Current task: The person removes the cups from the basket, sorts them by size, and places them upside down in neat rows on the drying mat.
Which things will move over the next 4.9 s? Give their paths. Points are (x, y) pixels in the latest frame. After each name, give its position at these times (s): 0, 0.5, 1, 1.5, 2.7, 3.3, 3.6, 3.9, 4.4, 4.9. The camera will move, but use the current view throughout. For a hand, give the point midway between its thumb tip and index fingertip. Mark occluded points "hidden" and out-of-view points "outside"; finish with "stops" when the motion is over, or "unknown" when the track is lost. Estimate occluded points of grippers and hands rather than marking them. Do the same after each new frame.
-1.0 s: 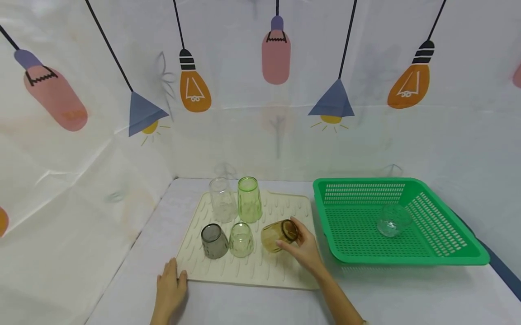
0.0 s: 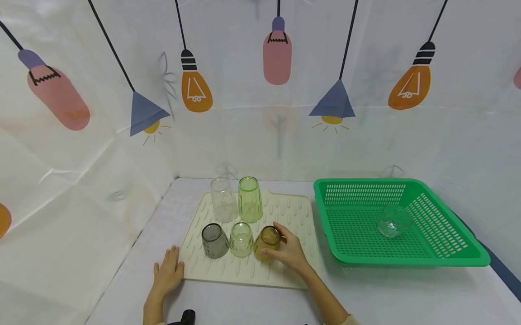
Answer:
right hand: (268, 239) (264, 242) (270, 243) (314, 227) (390, 220) (402, 220) (402, 220) (400, 220) (398, 223) (402, 214)

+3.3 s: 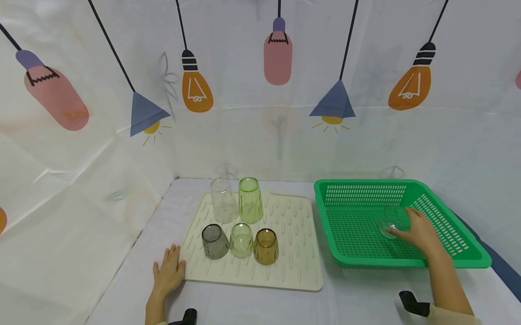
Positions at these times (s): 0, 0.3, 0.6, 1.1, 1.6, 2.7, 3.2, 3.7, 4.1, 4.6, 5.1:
short clear glass cup: (394, 223) (394, 223) (394, 224) (393, 225) (391, 221) (368, 226) (344, 228) (324, 232) (306, 235) (294, 238) (290, 239)
right hand: (403, 221) (403, 221) (401, 221) (399, 224) (403, 215) (376, 219) (351, 223) (325, 230) (307, 235) (294, 238) (295, 239)

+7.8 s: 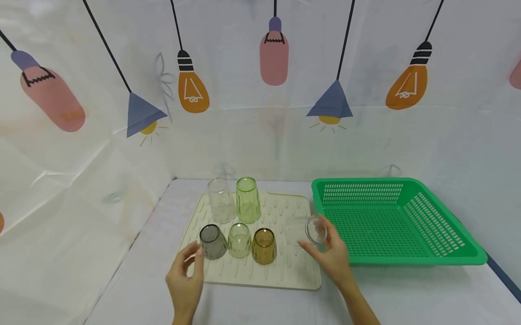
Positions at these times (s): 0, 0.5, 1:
short clear glass cup: (305, 231) (297, 239) (295, 241)
left hand: (199, 249) (173, 256) (179, 257)
right hand: (311, 232) (298, 237) (297, 239)

